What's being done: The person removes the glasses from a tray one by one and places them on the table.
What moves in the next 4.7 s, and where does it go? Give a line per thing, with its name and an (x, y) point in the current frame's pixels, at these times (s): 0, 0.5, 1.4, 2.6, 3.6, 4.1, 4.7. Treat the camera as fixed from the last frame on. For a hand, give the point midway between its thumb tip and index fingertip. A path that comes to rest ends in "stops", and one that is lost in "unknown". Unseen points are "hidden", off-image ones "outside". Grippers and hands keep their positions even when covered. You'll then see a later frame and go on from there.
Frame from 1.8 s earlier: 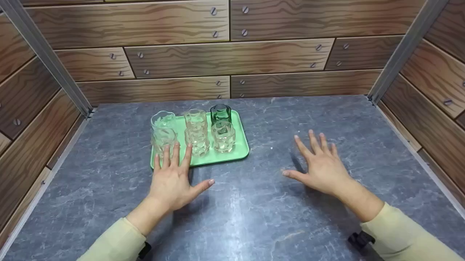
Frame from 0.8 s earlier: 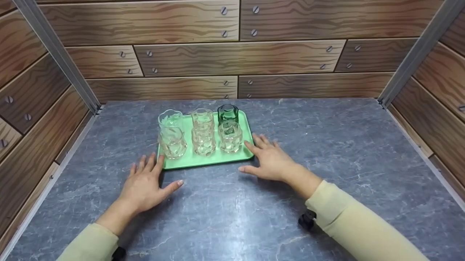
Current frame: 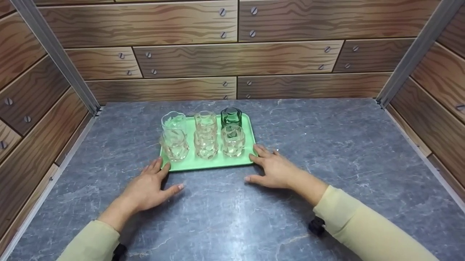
green tray: (209, 143) (222, 150) (237, 164) (240, 169) stops
pale pink glass: (233, 141) (248, 150) (266, 164) (269, 171) stops
dark smoky glass: (231, 120) (246, 128) (263, 140) (266, 145) stops
pale pink glass: (206, 143) (220, 152) (236, 166) (239, 172) stops
pale amber glass: (206, 123) (219, 130) (235, 142) (237, 147) stops
clear faceted glass: (175, 145) (187, 152) (200, 166) (203, 173) stops
pale blue glass: (174, 124) (187, 129) (200, 141) (202, 146) stops
left hand: (185, 175) (196, 184) (208, 205) (203, 184) stops
right hand: (253, 169) (268, 180) (288, 197) (294, 202) (278, 165) (274, 168) (275, 169)

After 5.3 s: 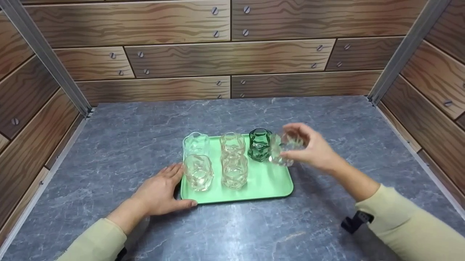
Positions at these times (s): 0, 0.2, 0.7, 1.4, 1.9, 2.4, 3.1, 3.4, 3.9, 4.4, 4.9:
pale pink glass: (286, 149) (293, 137) (294, 121) (292, 124) stops
right hand: (287, 146) (295, 132) (298, 115) (296, 120) (296, 121) (298, 121) (304, 112) (298, 109) (277, 120) (267, 133) (266, 139)

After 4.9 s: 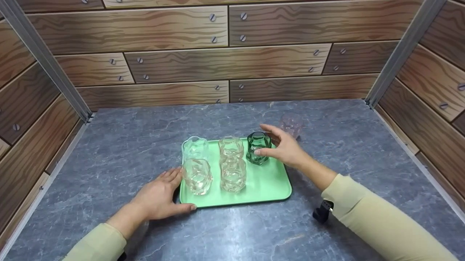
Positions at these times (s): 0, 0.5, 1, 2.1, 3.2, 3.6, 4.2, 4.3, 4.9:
dark smoky glass: (259, 148) (259, 147) (260, 148) (275, 134) (322, 112) (331, 113) (328, 119) (327, 120) (321, 124)
right hand: (264, 142) (262, 144) (261, 145) (279, 131) (325, 108) (335, 109) (332, 115) (330, 116) (325, 120)

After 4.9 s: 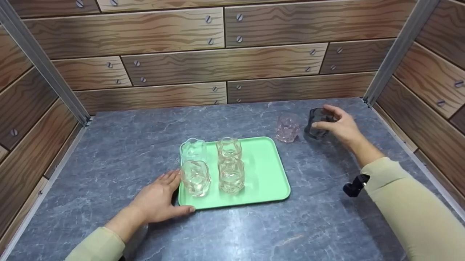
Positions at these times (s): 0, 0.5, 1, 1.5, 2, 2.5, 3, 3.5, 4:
right hand: (323, 119) (323, 121) (322, 123) (321, 123) (322, 121) (329, 113) (315, 108) (274, 137) (249, 163)

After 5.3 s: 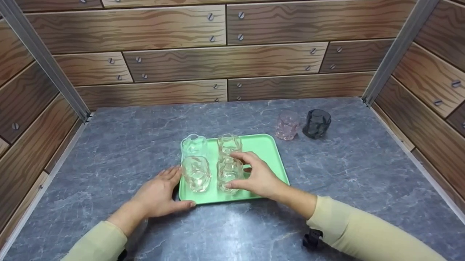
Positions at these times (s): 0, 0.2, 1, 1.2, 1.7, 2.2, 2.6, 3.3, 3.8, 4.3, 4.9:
pale pink glass: (230, 174) (230, 174) (231, 175) (233, 173) (249, 161) (274, 145) (291, 141) (302, 140) (302, 144) (301, 147) (300, 150)
right hand: (235, 171) (233, 172) (231, 172) (234, 170) (251, 159) (277, 143) (293, 137) (304, 136) (303, 141) (302, 144) (301, 145)

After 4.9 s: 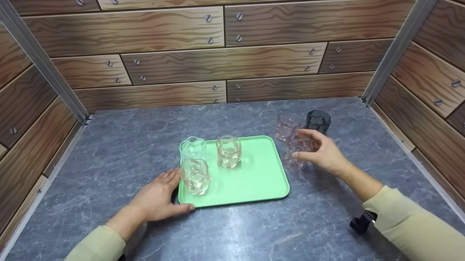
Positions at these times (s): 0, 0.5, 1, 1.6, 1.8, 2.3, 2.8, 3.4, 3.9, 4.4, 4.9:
right hand: (301, 146) (300, 147) (300, 148) (299, 149) (300, 148) (304, 140) (287, 126) (241, 136) (234, 144) (232, 149) (232, 150)

